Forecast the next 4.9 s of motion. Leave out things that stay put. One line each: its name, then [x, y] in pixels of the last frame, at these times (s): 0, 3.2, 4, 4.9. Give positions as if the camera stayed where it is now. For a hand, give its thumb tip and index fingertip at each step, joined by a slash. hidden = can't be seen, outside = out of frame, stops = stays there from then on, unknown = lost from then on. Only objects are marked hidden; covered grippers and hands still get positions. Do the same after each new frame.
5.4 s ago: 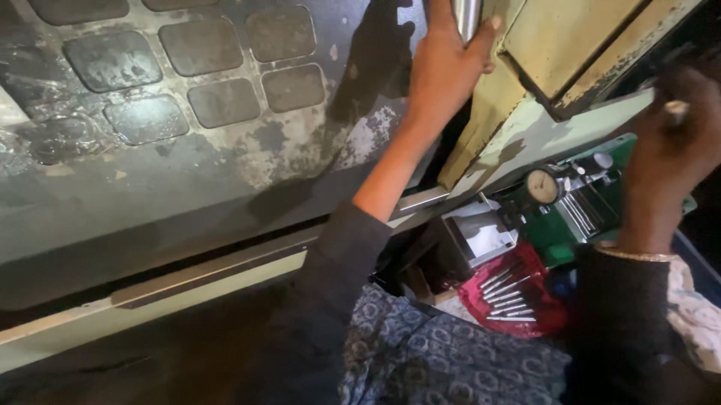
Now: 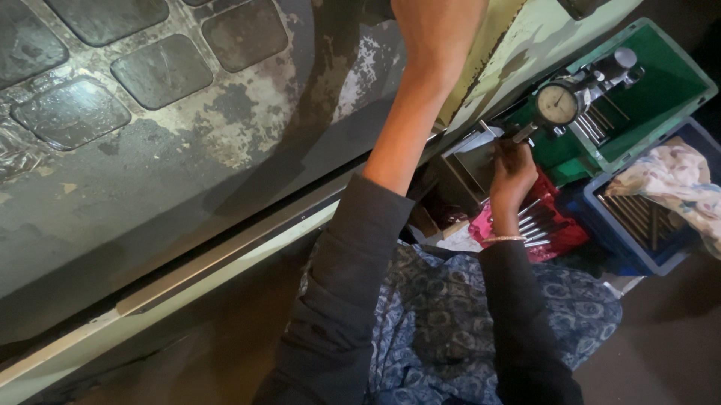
shiny steel rod: [499, 137] [498, 139] [530, 150] [483, 160]
dark metal snap gauge: hidden hidden [536, 158] [443, 195]
right hand: [497, 149]/[504, 145] [497, 156]/[503, 149] [523, 147]/[533, 145] [459, 166]/[456, 161]

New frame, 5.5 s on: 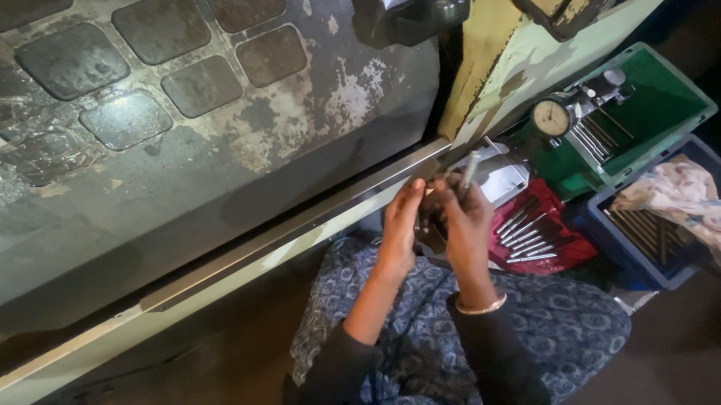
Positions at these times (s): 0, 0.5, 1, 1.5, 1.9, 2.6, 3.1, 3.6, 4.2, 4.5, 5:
shiny steel rod: [466, 178] [458, 185] [455, 196] [452, 199] [447, 200] [470, 212] [450, 217] [442, 190] [424, 202] [424, 211] [463, 219]
dark metal snap gauge: [431, 202] [421, 208] [416, 214] [413, 215] [415, 218] [391, 178] [420, 175] [423, 177] [426, 173] [428, 175] [407, 169]
left hand: [413, 183]/[425, 185] [414, 182]/[428, 196] [415, 186]/[425, 204] [416, 188]/[425, 204] [420, 193]/[430, 206] [379, 162]/[391, 176] [406, 163]/[421, 166] [411, 150]/[427, 158] [420, 147]/[432, 155] [428, 153]/[439, 158] [403, 147]/[413, 154]
right hand: [447, 184]/[447, 177] [468, 194]/[467, 186] [464, 212]/[468, 195] [464, 215]/[466, 199] [458, 218]/[459, 200] [446, 227]/[450, 209] [440, 206]/[442, 193] [451, 200]/[449, 188] [428, 212]/[431, 209] [431, 212]/[413, 207] [429, 220]/[440, 218]

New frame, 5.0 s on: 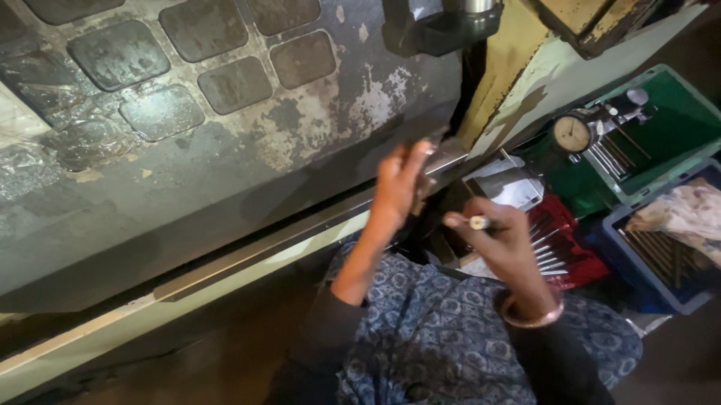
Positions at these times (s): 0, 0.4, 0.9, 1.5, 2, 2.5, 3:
shiny steel rod: [480, 223] [463, 194] [563, 178] [610, 137] hidden hidden hidden
dark metal snap gauge: [426, 171] [424, 170] [430, 175] [431, 190] [436, 193] [463, 184] [529, 170]
left hand: [423, 149]/[432, 157] [419, 152]/[432, 158] [410, 159]/[425, 168] [421, 154]/[439, 179] [428, 153]/[439, 179] [437, 156]/[469, 162] [456, 187]/[442, 165]
right hand: [446, 222]/[457, 221] [462, 208]/[465, 195] [545, 187]/[552, 183] [605, 137]/[606, 135] [611, 173]/[615, 162] [468, 199]/[478, 183] [529, 171]/[533, 164]

